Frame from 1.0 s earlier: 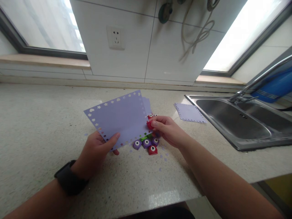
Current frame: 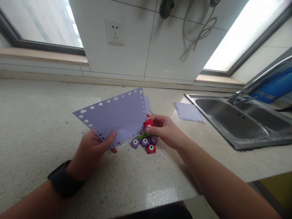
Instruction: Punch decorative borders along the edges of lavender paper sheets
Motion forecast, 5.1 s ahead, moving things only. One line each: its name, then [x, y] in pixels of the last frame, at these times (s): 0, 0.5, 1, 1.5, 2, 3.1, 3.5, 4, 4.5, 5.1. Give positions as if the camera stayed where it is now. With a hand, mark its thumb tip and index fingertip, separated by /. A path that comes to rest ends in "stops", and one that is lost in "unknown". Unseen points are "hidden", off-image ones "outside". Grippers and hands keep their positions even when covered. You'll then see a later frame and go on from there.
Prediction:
left hand: [119, 133]/[116, 141] [117, 134]/[113, 148] [117, 133]/[113, 151] [118, 134]/[114, 146] [119, 133]/[115, 140] [118, 135]/[115, 153] [118, 135]/[114, 152] [119, 134]/[114, 153] [119, 134]/[115, 144] [120, 134]/[117, 141]
right hand: [144, 131]/[144, 125] [143, 132]/[145, 128] [142, 132]/[148, 128] [144, 131]/[146, 126] [146, 125]/[146, 126] [144, 135]/[152, 130] [144, 134]/[151, 128] [143, 134]/[150, 128] [147, 123]/[147, 124] [148, 118]/[148, 123]

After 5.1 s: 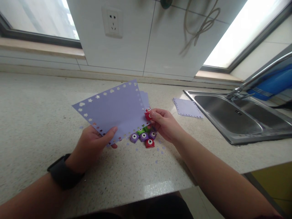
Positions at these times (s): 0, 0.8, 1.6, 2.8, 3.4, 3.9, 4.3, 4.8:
lavender paper sheet with punched border: [116, 112] [116, 111] [114, 111] [113, 111] [116, 112] [117, 113] [115, 111] [89, 98]
red craft punch: [150, 116] [153, 112] [157, 115] [162, 112] [157, 117] [157, 118] [166, 105] [156, 111]
left hand: [119, 129]/[116, 135] [119, 128]/[115, 134] [120, 129]/[115, 140] [120, 129]/[116, 131] [120, 128]/[116, 127] [120, 129]/[116, 127] [115, 125]/[111, 118] [93, 115]/[87, 113]
right hand: [148, 112]/[148, 117] [156, 103]/[151, 113] [149, 115]/[152, 120] [158, 107]/[160, 113] [148, 115]/[148, 121] [148, 116]/[150, 122] [161, 111]/[164, 103] [152, 114]/[155, 106]

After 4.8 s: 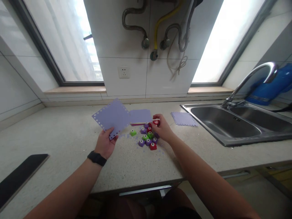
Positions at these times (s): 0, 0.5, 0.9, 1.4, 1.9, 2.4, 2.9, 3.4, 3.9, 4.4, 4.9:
lavender paper sheet with punched border: [113, 117] [115, 117] [116, 118] [132, 128] [147, 143] [180, 118] [188, 118] [184, 119] [139, 122] [141, 140] [143, 140]
red craft punch: [156, 123] [139, 131] [137, 132] [138, 134] [139, 137] [140, 140] [140, 140] [140, 140] hidden hidden hidden
left hand: [115, 128]/[111, 127] [116, 127]/[113, 125] [117, 127]/[115, 125] [126, 135]/[125, 134] [139, 149]/[137, 149] [139, 145]/[141, 145] [138, 144]/[138, 145] [137, 143]/[138, 145] [132, 138]/[136, 133] [134, 140]/[134, 136] [135, 141]/[135, 142]
right hand: [152, 125]/[153, 119] [136, 135]/[136, 132] [137, 138]/[135, 136] [149, 130]/[148, 132] [161, 147]/[162, 147] [190, 123]/[191, 124] [190, 118]/[190, 119] [184, 121]/[185, 118] [152, 130]/[150, 125] [154, 131]/[154, 131] [152, 134]/[153, 133]

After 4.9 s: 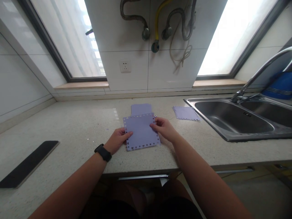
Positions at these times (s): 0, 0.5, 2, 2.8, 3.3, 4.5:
lavender paper sheet with punched border: [141, 131] [143, 128] [144, 129] [143, 128] [144, 127] [150, 62]
right hand: [150, 126]/[151, 125] [151, 124]/[154, 123] [151, 124]/[154, 123] [152, 126]/[154, 124] [154, 123]/[156, 122] [169, 51]/[169, 58]

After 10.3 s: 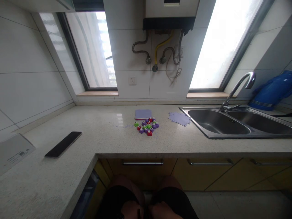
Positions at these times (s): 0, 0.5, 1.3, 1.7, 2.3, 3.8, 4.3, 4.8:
left hand: outside [137, 211]/[141, 208] outside outside/[144, 217] outside/[142, 218] [140, 202]/[143, 199] [144, 203]/[147, 204] [144, 202]/[147, 204]

